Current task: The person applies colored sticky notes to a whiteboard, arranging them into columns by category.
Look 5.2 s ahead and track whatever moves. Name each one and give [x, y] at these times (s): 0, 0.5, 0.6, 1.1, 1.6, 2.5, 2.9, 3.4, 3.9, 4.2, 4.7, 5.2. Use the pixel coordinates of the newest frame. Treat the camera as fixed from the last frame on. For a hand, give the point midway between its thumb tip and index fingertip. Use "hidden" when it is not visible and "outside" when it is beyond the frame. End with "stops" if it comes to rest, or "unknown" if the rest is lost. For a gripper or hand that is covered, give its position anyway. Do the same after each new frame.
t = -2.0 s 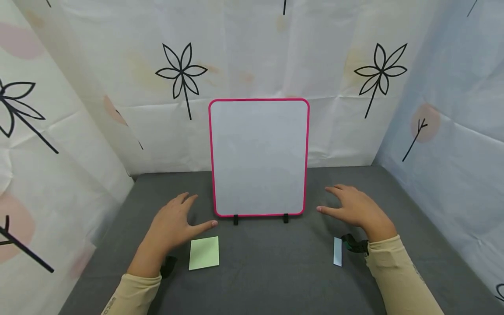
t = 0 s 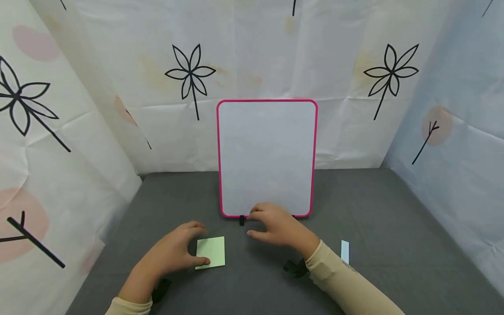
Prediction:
left hand: [206, 250] [207, 255] [207, 256] [207, 260] [208, 259] [212, 258] [212, 257] [211, 253] [211, 249] [212, 246] [211, 244] [210, 242]
right hand: [247, 229] [224, 248] [221, 251] [219, 260] [220, 258] [225, 257] [225, 257] [224, 254] [220, 248] [219, 250] [220, 248] [221, 244]

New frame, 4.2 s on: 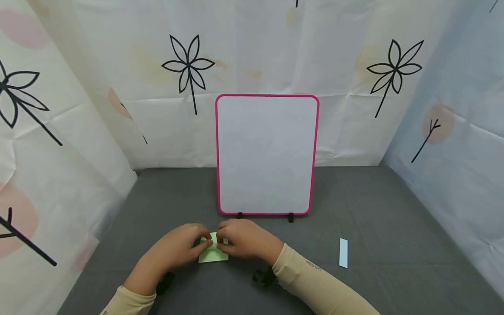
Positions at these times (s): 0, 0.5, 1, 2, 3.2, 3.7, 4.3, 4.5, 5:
green sticky note: [214, 240] [215, 239] [215, 238] [221, 234] [221, 230] [221, 229] [221, 228] stops
left hand: [211, 245] [210, 242] [209, 241] [214, 255] stops
right hand: [218, 249] [218, 247] [220, 243] [224, 237] [227, 232] [226, 230] [226, 227] [227, 225] [229, 223]

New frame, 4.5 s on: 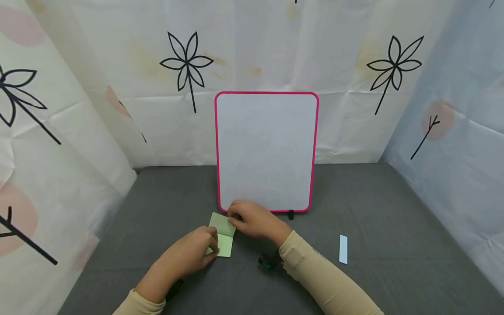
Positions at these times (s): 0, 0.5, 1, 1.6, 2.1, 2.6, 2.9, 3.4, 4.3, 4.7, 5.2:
green sticky note: [222, 224] [223, 222] [224, 219] [228, 209] [233, 201] [238, 187] [238, 179] [243, 156] [243, 116] [241, 120] [242, 125]
left hand: [215, 257] [214, 257] [215, 258] [216, 259] [217, 260] [224, 243] [227, 229] [229, 208] [235, 194] [232, 192] [227, 179]
right hand: [227, 224] [229, 221] [231, 217] [235, 210] [239, 203] [247, 191] [249, 183] [255, 160] [254, 121] [251, 126] [250, 134]

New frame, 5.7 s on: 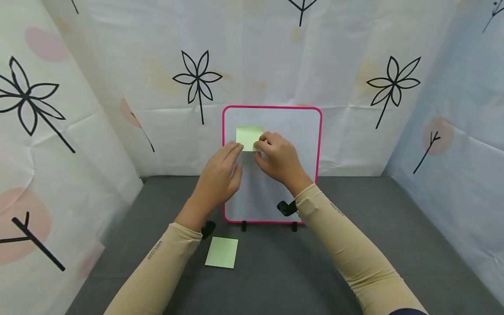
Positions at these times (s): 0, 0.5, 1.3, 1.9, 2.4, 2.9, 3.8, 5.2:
right hand: [255, 149] [254, 151] [254, 149] [249, 133] [247, 134] [251, 134] [270, 137] [267, 163]

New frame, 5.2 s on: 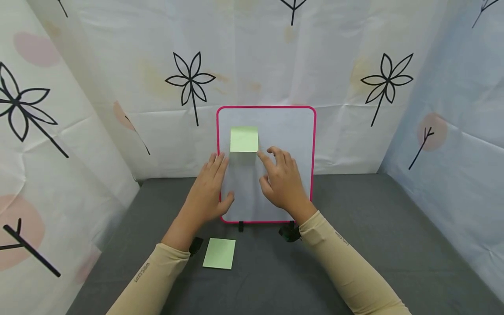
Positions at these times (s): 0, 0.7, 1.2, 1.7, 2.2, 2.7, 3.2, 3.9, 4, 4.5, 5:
left hand: [228, 175] [228, 208] [221, 229] [220, 238] [218, 248] [215, 261] [214, 262] [218, 260] [218, 257] [218, 251] [219, 247]
right hand: [262, 163] [251, 195] [241, 216] [234, 230] [230, 241] [228, 253] [226, 261] [228, 260] [229, 257] [226, 252] [227, 248]

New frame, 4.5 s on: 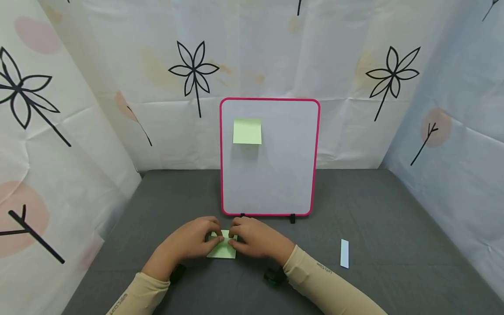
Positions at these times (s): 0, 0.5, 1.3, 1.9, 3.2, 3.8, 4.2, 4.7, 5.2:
green sticky note pad: [222, 247] [222, 247] [226, 245] [233, 242] [236, 243] stops
green sticky note: [224, 237] [225, 234] [228, 234] [235, 231] [235, 228] [237, 225] [238, 223] [239, 219] [244, 213]
left hand: [220, 242] [221, 239] [222, 237] [229, 244] [226, 253] stops
right hand: [228, 244] [229, 240] [235, 237] [241, 233] [242, 232] [244, 227] [246, 224] [249, 220] [254, 215]

